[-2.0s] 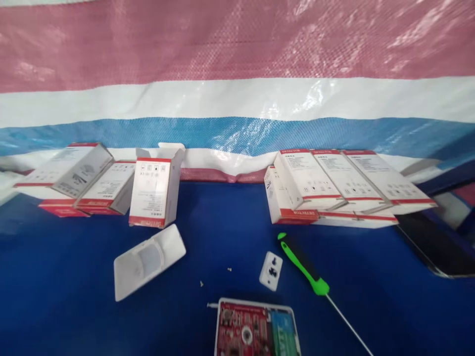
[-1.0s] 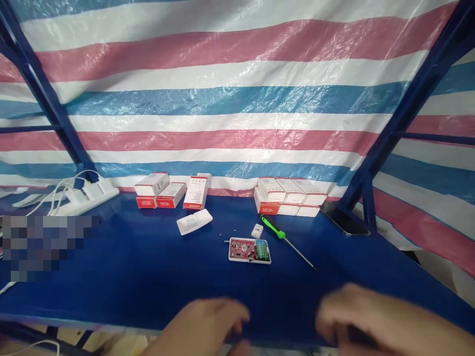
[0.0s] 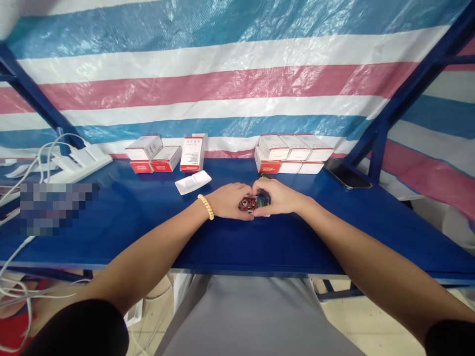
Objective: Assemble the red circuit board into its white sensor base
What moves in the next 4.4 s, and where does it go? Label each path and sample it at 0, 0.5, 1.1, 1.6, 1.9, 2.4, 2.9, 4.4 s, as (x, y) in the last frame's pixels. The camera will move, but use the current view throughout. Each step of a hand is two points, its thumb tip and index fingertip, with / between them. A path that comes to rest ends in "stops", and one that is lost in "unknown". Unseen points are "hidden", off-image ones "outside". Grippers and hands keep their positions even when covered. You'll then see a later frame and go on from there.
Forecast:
red circuit board: (247, 204) (242, 184) (239, 175) stops
white sensor base: (253, 208) (247, 188) (243, 180) (248, 182) (247, 182) stops
green battery pack: (262, 201) (253, 183) (249, 175) (253, 174) (252, 174) (252, 176) hidden (252, 175)
left hand: (254, 219)/(251, 200) (247, 192)/(244, 181) (243, 184)/(242, 174) (245, 181)/(243, 174) (245, 180)/(244, 174) (246, 181)/(243, 180) (248, 185)/(245, 178) (247, 188)/(245, 175)
right hand: (253, 214)/(255, 198) (246, 193)/(242, 181) (246, 184)/(240, 175) (245, 177)/(244, 173) (245, 178)/(241, 174) (245, 179)/(240, 179) (246, 176)/(244, 179) (244, 187)/(241, 172)

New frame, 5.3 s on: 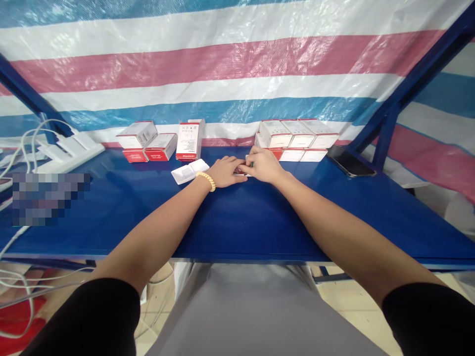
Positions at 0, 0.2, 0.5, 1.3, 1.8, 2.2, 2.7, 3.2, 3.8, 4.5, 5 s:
red circuit board: (240, 169) (239, 169) (240, 170) (242, 169) (242, 166) (243, 166) (245, 157) (242, 164) (243, 159) (244, 161) (244, 164)
green battery pack: hidden hidden hidden hidden (261, 156) (261, 156) (265, 150) hidden hidden (256, 165) (256, 165)
left hand: (247, 178)/(246, 167) (247, 178)/(246, 166) (248, 176)/(246, 167) (248, 177)/(246, 163) (245, 178)/(243, 163) (247, 177)/(244, 164) (241, 161)/(245, 158) (237, 167)/(239, 166) (238, 162)/(239, 159) (239, 164)/(240, 161) (248, 178)/(243, 157)
right hand: (240, 165)/(247, 169) (241, 164)/(249, 169) (243, 166)/(253, 172) (247, 177)/(256, 175) (250, 162)/(255, 164) (249, 160)/(254, 164) (253, 147)/(257, 155) (242, 159)/(252, 169) (247, 149)/(252, 163) (244, 149)/(250, 165) (247, 156)/(250, 163)

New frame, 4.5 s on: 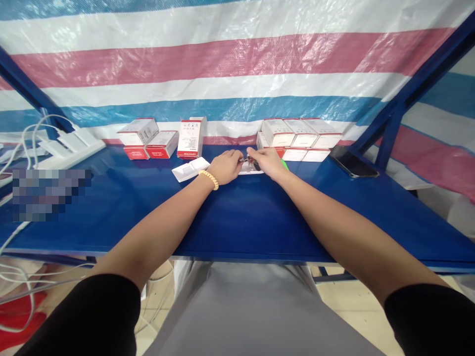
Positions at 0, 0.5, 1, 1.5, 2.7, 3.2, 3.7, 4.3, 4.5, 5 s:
red circuit board: (246, 160) (246, 163) (245, 162) (249, 158) (244, 149) (244, 152) (241, 150) (247, 147) stops
white sensor base: (249, 169) (249, 171) (249, 171) (244, 166) (240, 165) stops
green battery pack: (257, 165) (257, 165) (257, 165) (257, 165) (257, 165) (257, 165) (257, 165) (263, 158) stops
left hand: (241, 163)/(242, 160) (250, 177)/(245, 155) (249, 179)/(243, 157) (245, 174)/(238, 161) (231, 136)/(233, 144) (234, 138)/(229, 144) (225, 132)/(224, 137) (155, 107)/(169, 115) (158, 106)/(168, 117) (191, 123)/(167, 103)
right hand: (246, 148)/(252, 164) (249, 154)/(252, 162) (250, 157)/(250, 161) (254, 153)/(256, 157) (252, 145)/(257, 154) (251, 146)/(256, 155) (248, 146)/(253, 154) (254, 141)/(261, 151) stops

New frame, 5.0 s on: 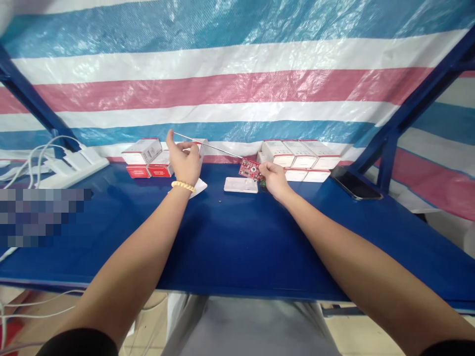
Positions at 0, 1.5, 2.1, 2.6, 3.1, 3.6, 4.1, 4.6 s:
red circuit board: (250, 169) (245, 179) (246, 176) (250, 171) (250, 170) (245, 180) (247, 182) (249, 185)
left hand: (194, 146)/(173, 127) (232, 172)/(235, 169) (234, 166)/(237, 166) (214, 150)/(215, 155) unknown
right hand: (257, 165)/(262, 174) (253, 171)/(256, 180) (253, 168)/(256, 177) (256, 164)/(259, 174) (258, 164)/(262, 174) (248, 171)/(255, 179) (248, 172)/(258, 183) (252, 180)/(254, 183)

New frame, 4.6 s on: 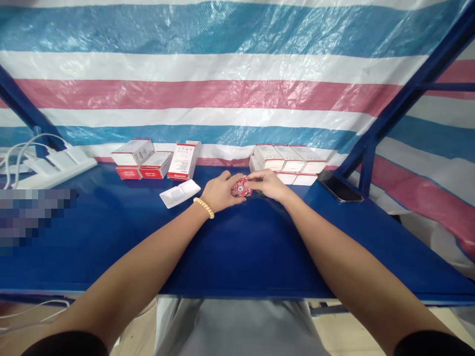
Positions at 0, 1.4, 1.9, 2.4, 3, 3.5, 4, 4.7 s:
red circuit board: (240, 188) (254, 182) (250, 187) (247, 190) (249, 189) (249, 189) (246, 189) (243, 192)
left hand: (243, 199)/(241, 175) (232, 204)/(225, 200) (232, 201)/(234, 172) (236, 202)/(237, 172) (240, 201)/(244, 180) (241, 203)/(243, 175) (240, 202)/(243, 175) (240, 204)/(245, 179)
right hand: (243, 183)/(246, 186) (261, 173)/(265, 184) (259, 179)/(263, 189) (254, 181)/(257, 191) (257, 180)/(255, 187) (258, 177)/(257, 186) (255, 179)/(251, 186) (253, 183)/(248, 190)

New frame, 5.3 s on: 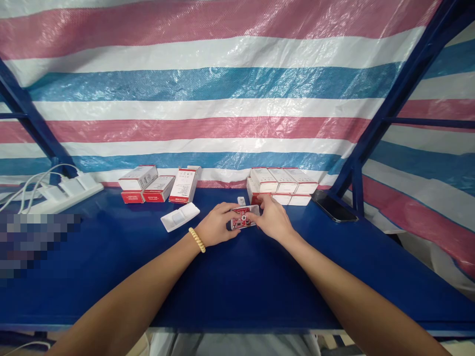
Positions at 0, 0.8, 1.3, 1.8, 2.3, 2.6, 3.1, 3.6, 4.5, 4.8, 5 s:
red circuit board: (242, 218) (238, 223) (235, 227) (236, 230) (235, 229) (237, 230) (237, 229) (236, 226) stops
white sensor base: (245, 217) (245, 220) (242, 227) (242, 228) (243, 228) (246, 230) (245, 232) (243, 228) (244, 230) (245, 230) (243, 227)
green battery pack: hidden (258, 232) (258, 232) (258, 232) (258, 232) (258, 226) (256, 221) (255, 224) (255, 228) (256, 228) (252, 227)
left hand: (239, 230)/(243, 219) (235, 230)/(245, 215) (233, 241)/(240, 225) (239, 241)/(243, 230) (239, 240)/(244, 230) (239, 241)/(249, 231) (241, 243)/(248, 226) (241, 236)/(244, 225) (241, 237)/(245, 225) (241, 237)/(245, 225) (240, 234)/(243, 223)
right hand: (248, 213)/(255, 200) (246, 215)/(252, 211) (253, 221)/(250, 220) (253, 222)/(248, 220) (248, 214)/(248, 216) (247, 208)/(251, 210) (249, 231)/(244, 223) (255, 233)/(250, 222) (255, 234)/(247, 229) (255, 235)/(250, 236) (252, 233)/(246, 229)

